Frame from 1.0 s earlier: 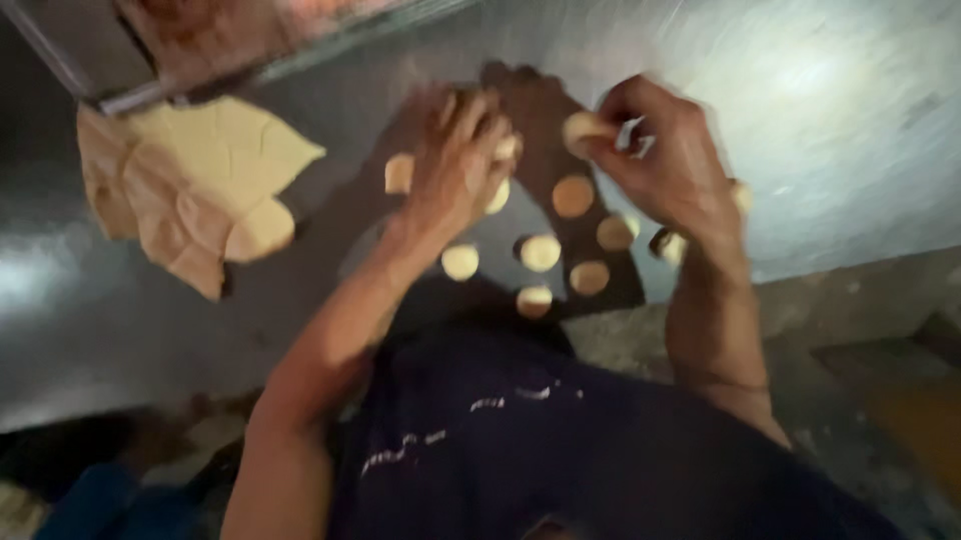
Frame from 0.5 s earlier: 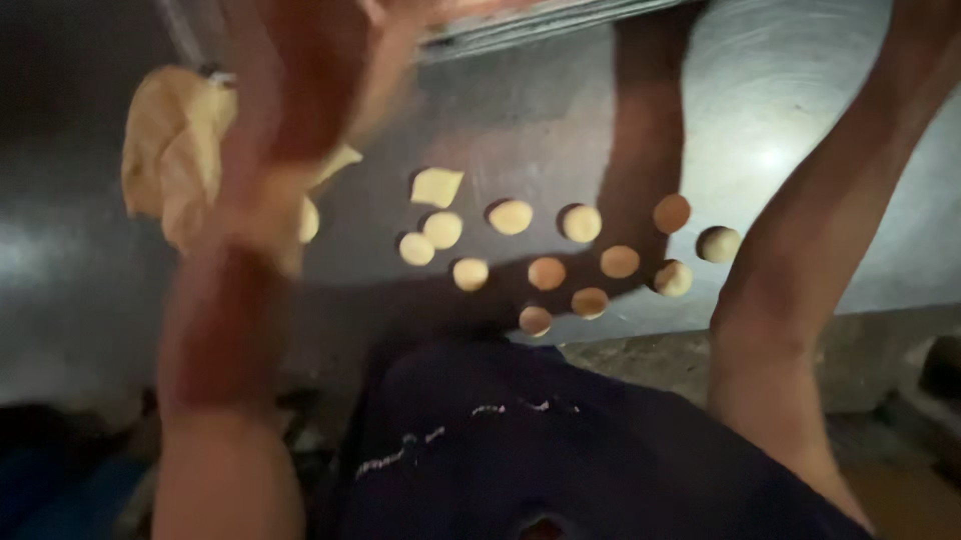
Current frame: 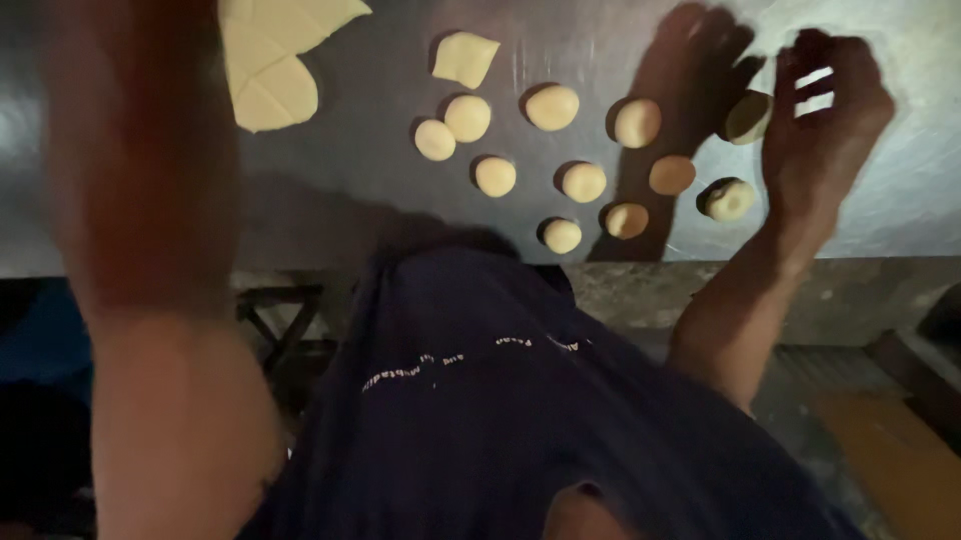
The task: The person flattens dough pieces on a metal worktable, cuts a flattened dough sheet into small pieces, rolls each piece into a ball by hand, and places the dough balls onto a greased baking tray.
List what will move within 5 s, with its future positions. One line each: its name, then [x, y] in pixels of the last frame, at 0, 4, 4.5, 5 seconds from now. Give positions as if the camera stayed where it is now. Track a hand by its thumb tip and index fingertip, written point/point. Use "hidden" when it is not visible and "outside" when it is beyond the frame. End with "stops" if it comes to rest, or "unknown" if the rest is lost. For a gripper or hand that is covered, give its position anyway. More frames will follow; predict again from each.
dough ball: [671, 175] outside hidden hidden
right hand: [778, 68]/[789, 50] outside unknown

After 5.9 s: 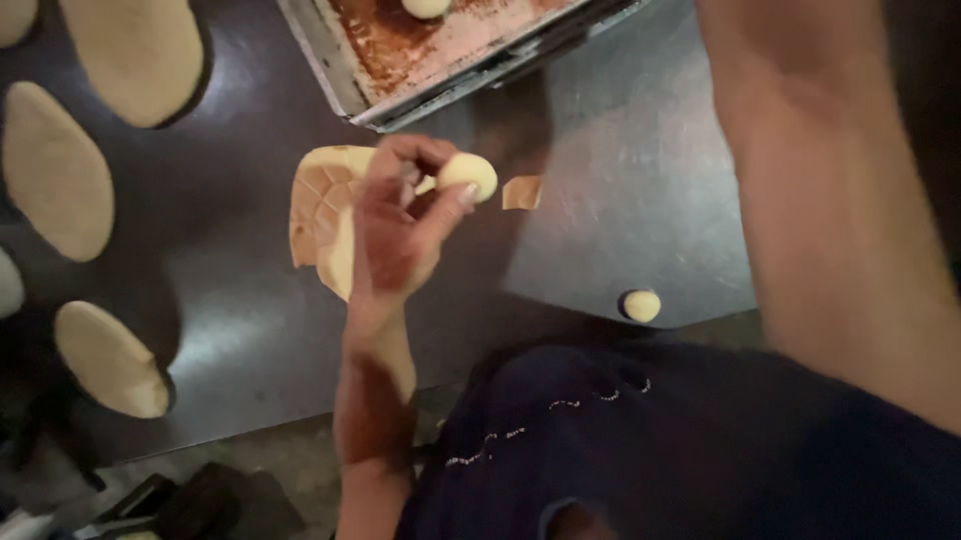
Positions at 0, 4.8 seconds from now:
dough ball: [641, 305] [758, 172]
left hand: [477, 192]/[450, 161] [530, 212]/[522, 184]
right hand: [599, 67]/[612, 32] [764, 167]/[789, 162]

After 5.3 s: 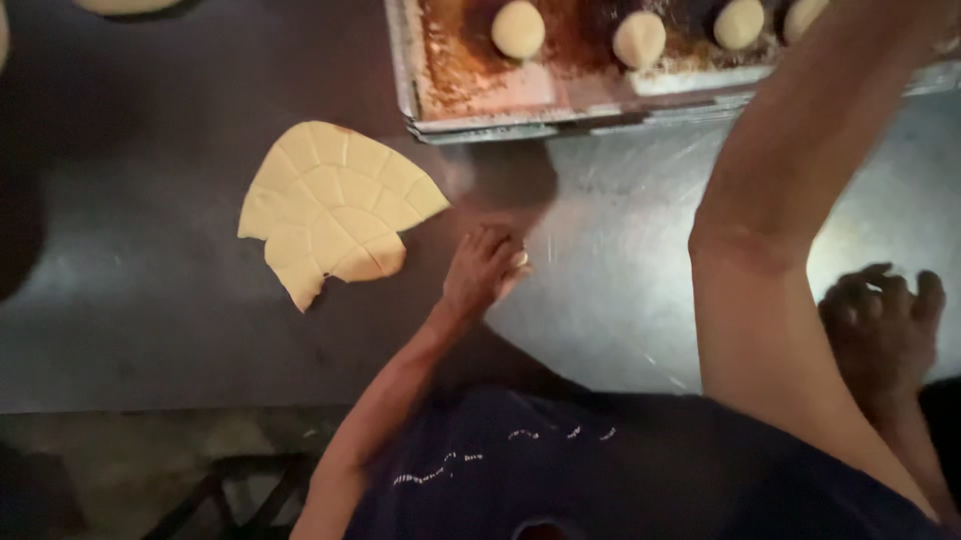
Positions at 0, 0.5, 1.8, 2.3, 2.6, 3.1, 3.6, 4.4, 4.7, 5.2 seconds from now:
left hand: [523, 271]/[517, 249] [555, 265]/[550, 252] [334, 336]/[317, 332] [357, 323]/[355, 308] [329, 291]/[322, 272] [331, 283]/[328, 263] [321, 294]/[311, 272] [290, 295]/[282, 277] [292, 292]/[280, 274] [309, 271]/[269, 229]

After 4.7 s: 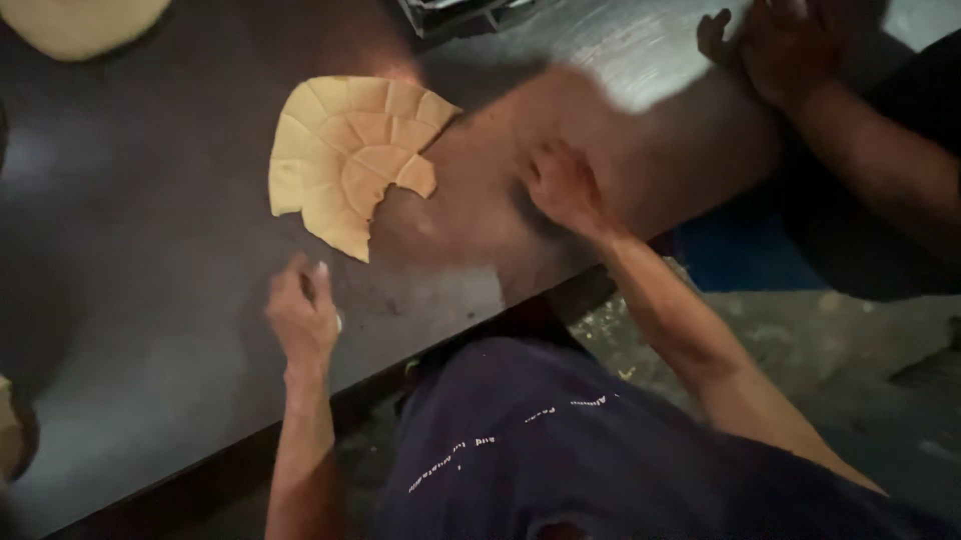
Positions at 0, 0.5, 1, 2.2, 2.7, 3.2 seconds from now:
small dough piece: hidden hidden [332, 310] [519, 41] hidden hidden
small dough piece: hidden hidden [547, 184] [579, 98] [580, 108] [531, 119]
left hand: [335, 273]/[318, 265] [343, 252]/[293, 229] [332, 303]/[309, 294] [521, 51]/[510, 27] unknown
right hand: [513, 177]/[518, 163] [488, 146]/[498, 109] [547, 158]/[553, 142] [582, 104]/[580, 84] [586, 108]/[580, 93] [840, 23]/outside

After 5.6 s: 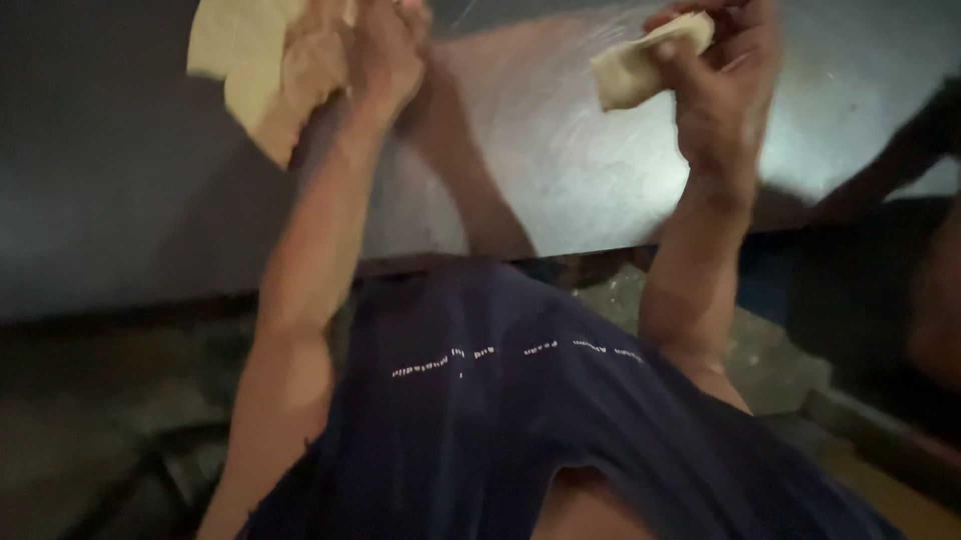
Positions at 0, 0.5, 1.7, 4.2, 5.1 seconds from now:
small dough piece: [649, 63] [542, 108] hidden [593, 172] [645, 8]
small dough piece: hidden hidden hidden [432, 191] outside
right hand: [663, 41]/[700, 3] [536, 134]/[561, 76] [567, 100]/[576, 97] [596, 169]/[601, 141] [628, 39]/outside

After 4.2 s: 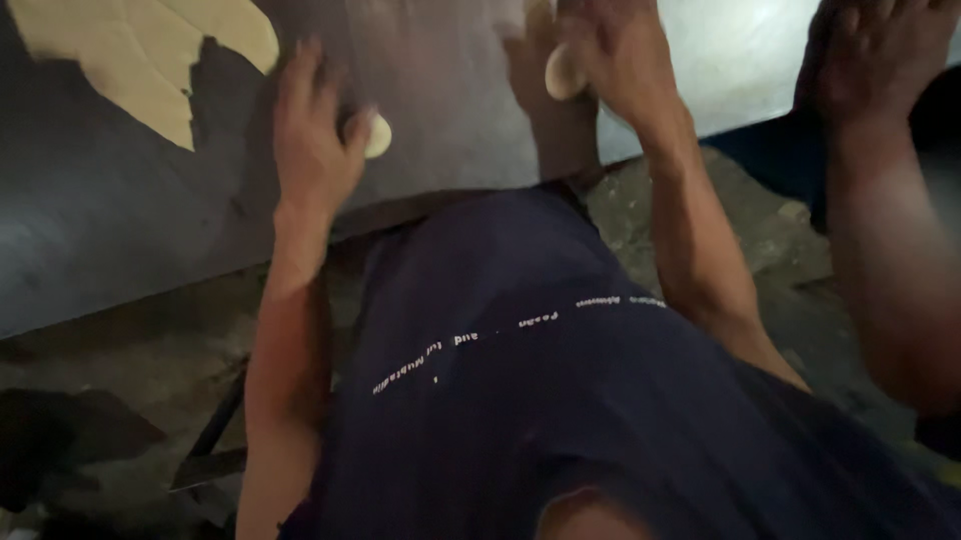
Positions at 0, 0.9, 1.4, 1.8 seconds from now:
small dough piece: [565, 71] outside hidden hidden
small dough piece: [374, 135] outside hidden hidden
left hand: [371, 112]/[346, 68] outside [498, 97]/[482, 62] [370, 82]/[342, 59]
right hand: [568, 65]/[568, 25] outside outside outside

